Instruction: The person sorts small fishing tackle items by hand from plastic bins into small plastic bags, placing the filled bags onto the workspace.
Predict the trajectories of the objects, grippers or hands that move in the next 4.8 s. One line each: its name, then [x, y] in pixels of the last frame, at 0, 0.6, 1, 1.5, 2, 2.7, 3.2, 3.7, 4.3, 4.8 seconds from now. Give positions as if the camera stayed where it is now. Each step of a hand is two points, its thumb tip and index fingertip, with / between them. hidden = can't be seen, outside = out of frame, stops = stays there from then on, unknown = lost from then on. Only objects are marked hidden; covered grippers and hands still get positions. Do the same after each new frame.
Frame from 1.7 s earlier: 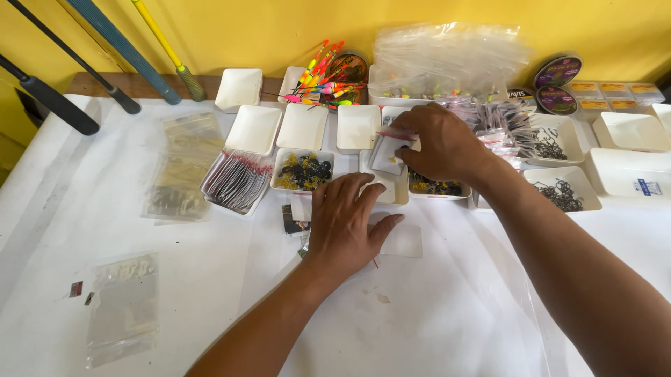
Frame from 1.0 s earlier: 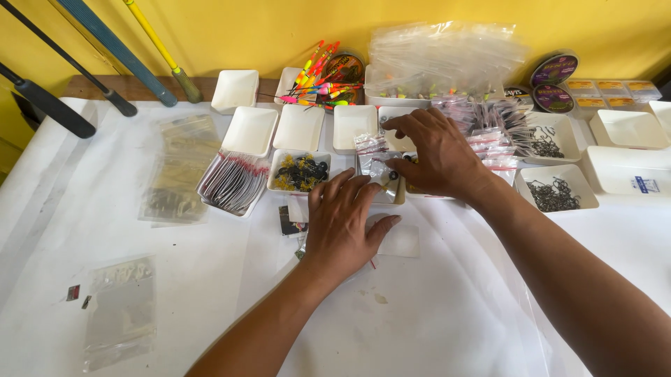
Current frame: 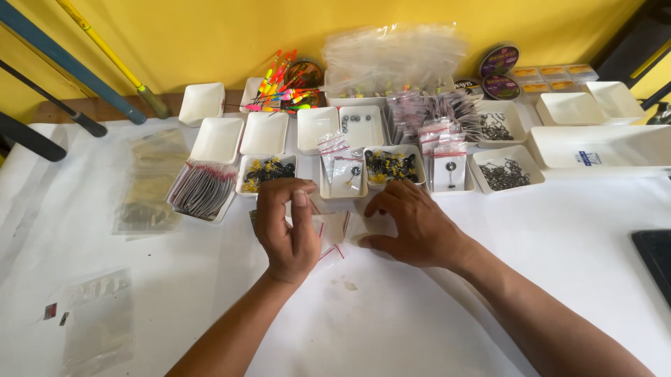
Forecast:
small clear zip bag with red seal: [363, 229] [363, 229] [363, 229] [379, 207] [388, 191] [405, 200] [409, 212] [398, 197] [399, 183] [387, 189]
left hand: [297, 197]/[311, 190] [326, 208]/[338, 203] [347, 223]/[349, 210] [358, 209]/[349, 186] [383, 186]/[379, 186] [399, 216]/[411, 205] [406, 210]/[413, 212] [396, 197]/[392, 202] [402, 201]/[400, 191] [386, 195]/[386, 195]
right hand: [364, 240]/[368, 216] [369, 210]/[375, 216] [366, 242]/[378, 217] [392, 208]/[394, 191] [394, 206]/[400, 201] [410, 211]/[415, 214] [411, 225]/[416, 222] [397, 204]/[399, 209] [407, 184]/[410, 192] [398, 192]/[399, 196]

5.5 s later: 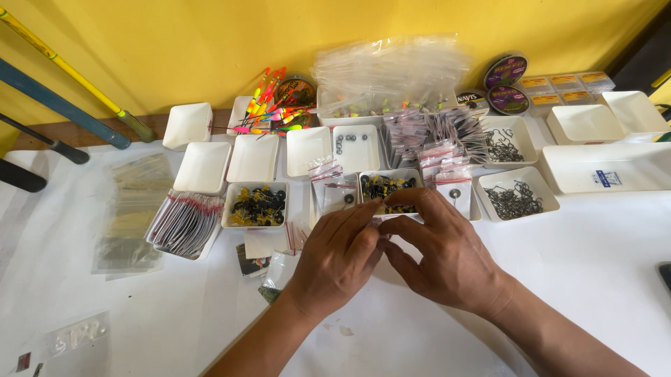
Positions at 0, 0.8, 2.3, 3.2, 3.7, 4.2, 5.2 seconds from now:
small clear zip bag with red seal: [382, 230] [377, 227] [379, 232] [353, 216] [346, 211] [348, 211] [367, 223]
black and yellow tackle piece: hidden hidden hidden hidden hidden [394, 189] [363, 186]
left hand: [382, 232]/[376, 227] [377, 238]/[375, 199] [379, 238]/[381, 208] [365, 223]/[353, 196] [361, 217]/[344, 190] [365, 218]/[346, 191] [382, 238]/[372, 204]
right hand: [385, 237]/[381, 229] [382, 242]/[383, 219] [378, 237]/[379, 225] [415, 197]/[417, 186] [406, 177]/[400, 174] [401, 193]/[402, 178] [386, 200]/[377, 194]

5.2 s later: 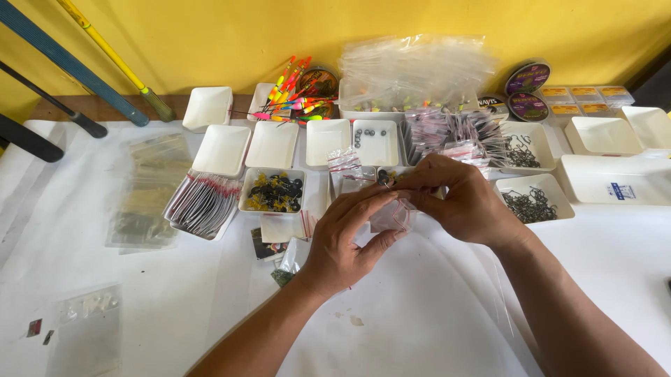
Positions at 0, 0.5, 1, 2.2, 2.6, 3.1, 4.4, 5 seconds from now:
small clear zip bag with red seal: [389, 214] [391, 217] [396, 221] [380, 208] [373, 201] [377, 194] [361, 190] [361, 190]
black and yellow tackle piece: [385, 179] [393, 184] [406, 190] [387, 190] [378, 204] [392, 192] [366, 190] [366, 190]
left hand: [402, 230]/[396, 195] [401, 230]/[399, 200] [408, 234]/[410, 204] [395, 217]/[377, 184] [390, 213]/[364, 178] [396, 218]/[350, 172] [285, 197]/[310, 180] [291, 195]/[314, 178]
right hand: [407, 195]/[398, 188] [414, 189]/[405, 177] [418, 188]/[416, 185] [400, 193]/[403, 195] [398, 189]/[395, 188] [402, 189]/[401, 179] [359, 245]/[347, 242] [400, 253]/[406, 258]

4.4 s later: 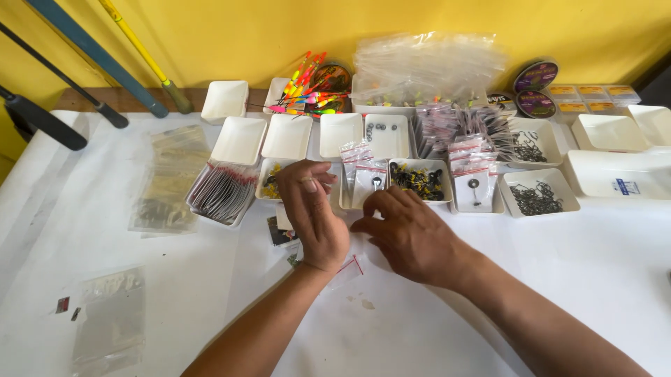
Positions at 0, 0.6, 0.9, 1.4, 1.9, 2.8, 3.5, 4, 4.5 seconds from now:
empty clear zip bag with red seal: hidden [389, 236] [416, 181] [407, 204] [418, 207] [421, 226] [412, 205] [408, 207] [408, 208]
left hand: [305, 184]/[327, 168] [310, 182]/[331, 167] [365, 181]/[382, 180] [399, 198]/[399, 198] [407, 208]/[410, 196] [425, 233]/[420, 231] [432, 237]/[420, 216] [417, 217]/[412, 205] [412, 215]/[410, 198]
right hand: [371, 234]/[359, 231] [412, 240]/[418, 245] [435, 205]/[430, 216] [445, 191]/[444, 183] [438, 208]/[436, 209] [430, 231]/[433, 233] [426, 206]/[430, 211] [423, 207]/[423, 207] [425, 209]/[425, 205]

